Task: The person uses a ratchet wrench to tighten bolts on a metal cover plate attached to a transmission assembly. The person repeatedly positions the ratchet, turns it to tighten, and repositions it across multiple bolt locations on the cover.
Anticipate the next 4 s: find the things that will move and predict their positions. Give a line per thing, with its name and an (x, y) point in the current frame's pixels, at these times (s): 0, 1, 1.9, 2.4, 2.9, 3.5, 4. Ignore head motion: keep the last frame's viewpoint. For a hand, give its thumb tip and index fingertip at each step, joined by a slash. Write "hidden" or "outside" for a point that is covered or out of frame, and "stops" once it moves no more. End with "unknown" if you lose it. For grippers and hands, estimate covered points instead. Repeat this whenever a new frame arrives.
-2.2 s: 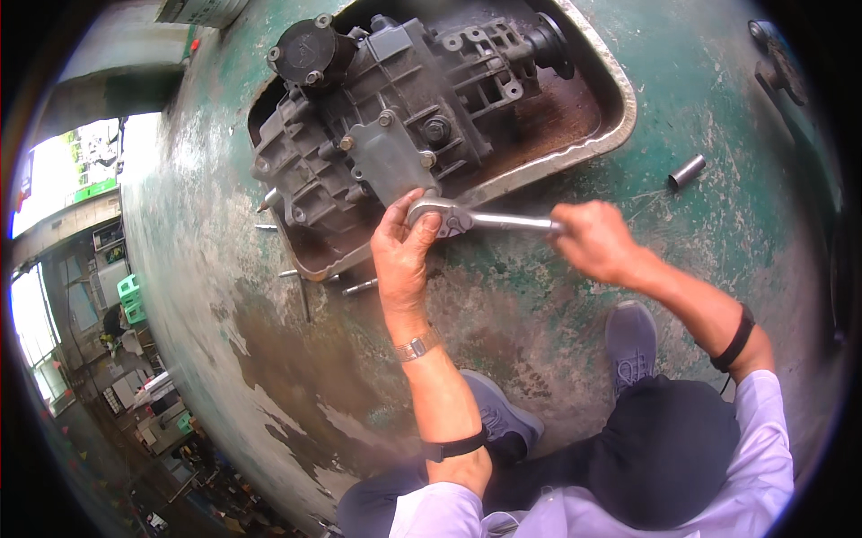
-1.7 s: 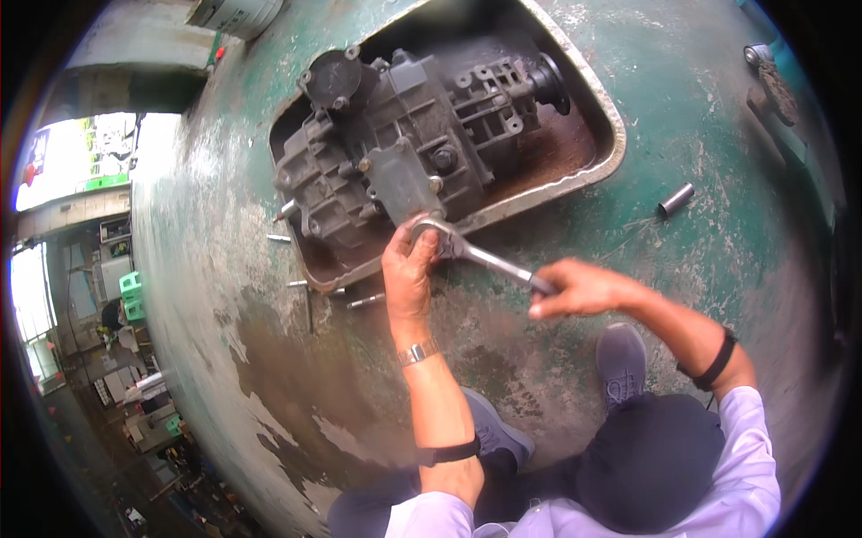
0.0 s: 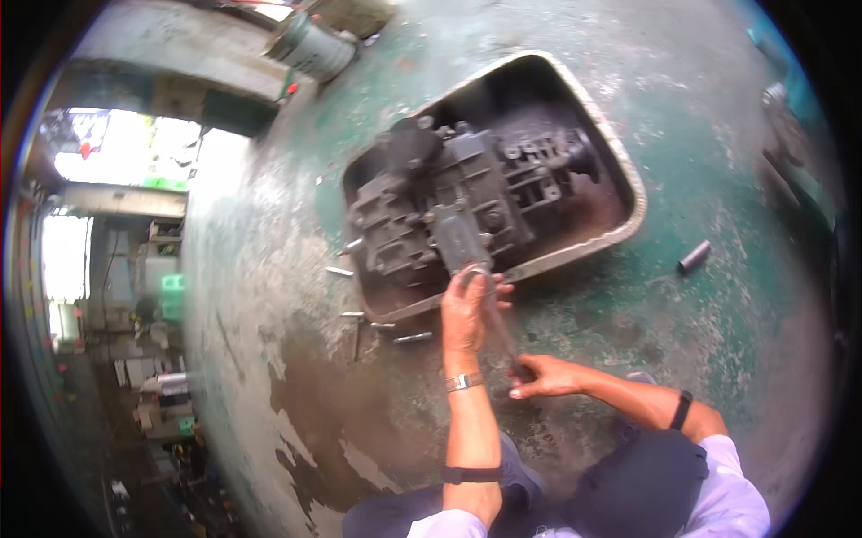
chrome ratchet wrench: (500, 330) (507, 333) (549, 296) (552, 287) (565, 269) (570, 268) (574, 260)
left hand: (478, 276)/(485, 267) (499, 274)/(490, 260) (500, 276)/(493, 257) (498, 271)/(495, 257) (505, 273)/(498, 258) (504, 266)/(499, 256) (515, 265)/(502, 252)
right hand: (511, 399)/(511, 373) (511, 400)/(505, 381) (582, 326)/(587, 321) (599, 321)/(604, 312) (619, 273)/(619, 270) (630, 287)/(633, 275) (623, 265)/(617, 254)

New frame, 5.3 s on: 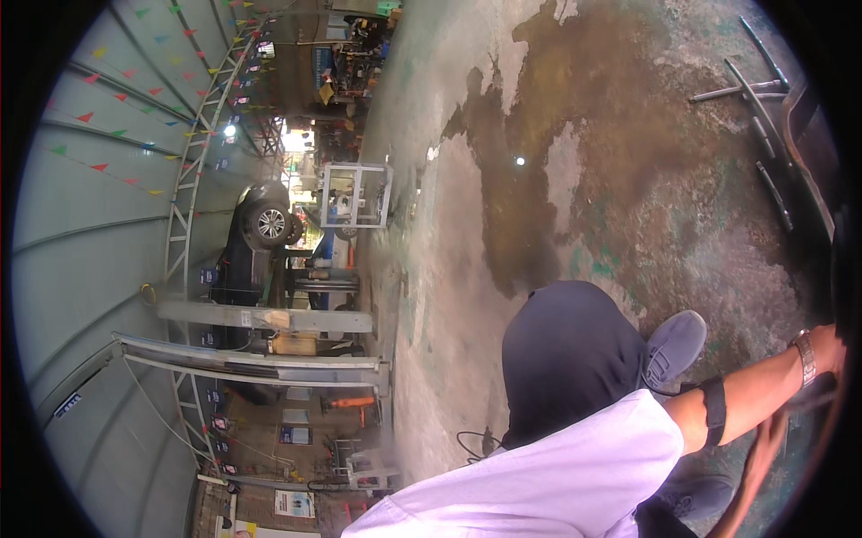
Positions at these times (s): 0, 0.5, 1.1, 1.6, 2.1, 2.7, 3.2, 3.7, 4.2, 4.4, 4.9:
chrome ratchet wrench: (805, 402) hidden hidden (820, 388) hidden (819, 379) hidden (815, 370) hidden hidden hidden

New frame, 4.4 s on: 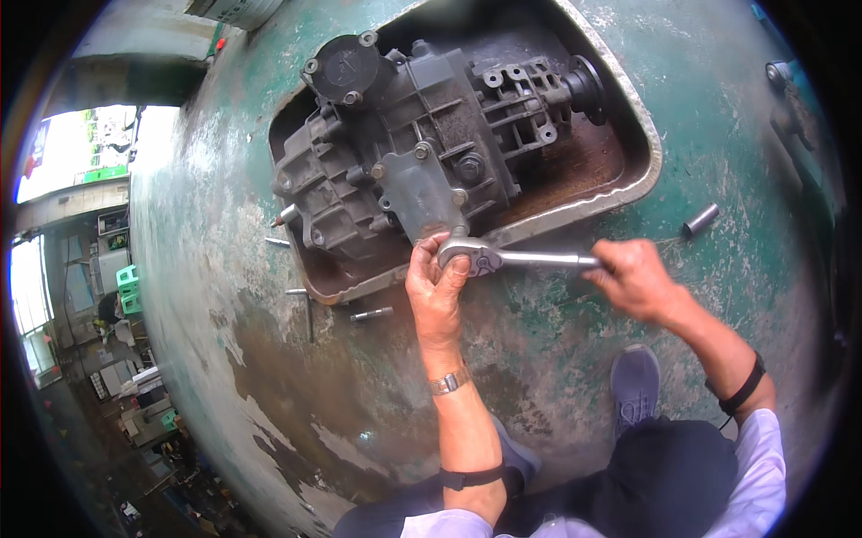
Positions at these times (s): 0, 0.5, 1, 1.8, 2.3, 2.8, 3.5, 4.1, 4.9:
chrome ratchet wrench: (528, 258) (508, 296) (537, 225) (537, 223) (528, 278) (557, 239) (500, 304) (551, 190) (505, 285)
left hand: (464, 256)/(448, 235) (450, 256)/(447, 233) (468, 253)/(453, 229) (456, 248)/(453, 229) (486, 244)/(469, 220) (474, 234)/(471, 222) (485, 246)/(467, 223) (480, 233)/(474, 222) (476, 233)/(472, 218)
right hand: (586, 276)/(606, 269) (546, 365)/(554, 348) (605, 216)/(619, 203) (606, 232)/(616, 213) (554, 320)/(555, 315) (624, 270)/(626, 256) (516, 368)/(516, 353) (639, 174)/(630, 142) (521, 361)/(521, 347)

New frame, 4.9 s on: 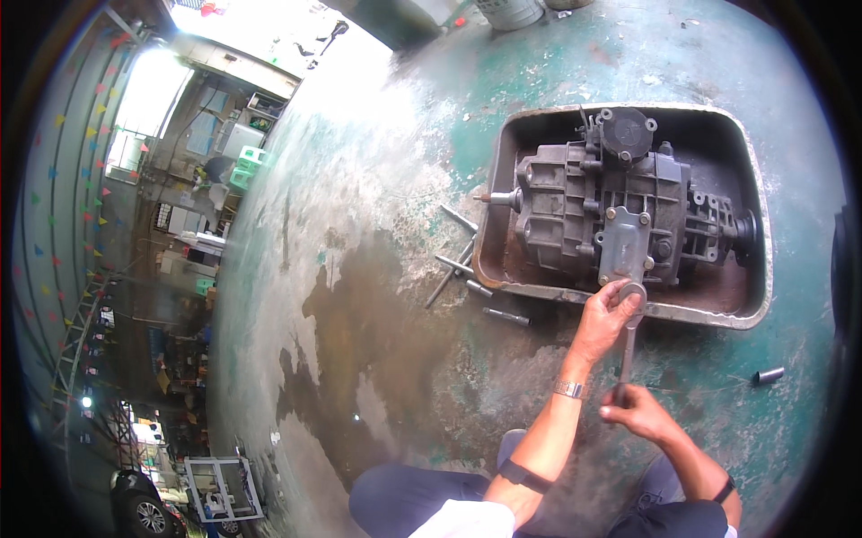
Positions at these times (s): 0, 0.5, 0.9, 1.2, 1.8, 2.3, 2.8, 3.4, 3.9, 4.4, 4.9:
chrome ratchet wrench: (629, 347) (684, 304) (597, 352) (668, 320) (596, 350) (656, 329) (655, 326) (641, 338) (662, 322) (642, 334) (644, 340)
left hand: (637, 296)/(634, 285) (633, 300)/(624, 288) (620, 298)/(608, 293) (614, 297)/(608, 286) (615, 299)/(614, 284) (605, 291)/(608, 278) (615, 296)/(615, 282) (610, 291)/(612, 279) (616, 292)/(617, 283) (610, 291)/(607, 284) (501, 168)/(497, 170)
right hand: (602, 413)/(604, 404) (728, 318)/(736, 305) (563, 408)/(560, 394) (703, 353)/(708, 339) (566, 405)/(568, 404) (685, 372)/(690, 365) (687, 357)/(694, 359) (650, 381)/(655, 378) (688, 353)/(700, 347) (660, 373)/(667, 371) (660, 373)/(670, 375)

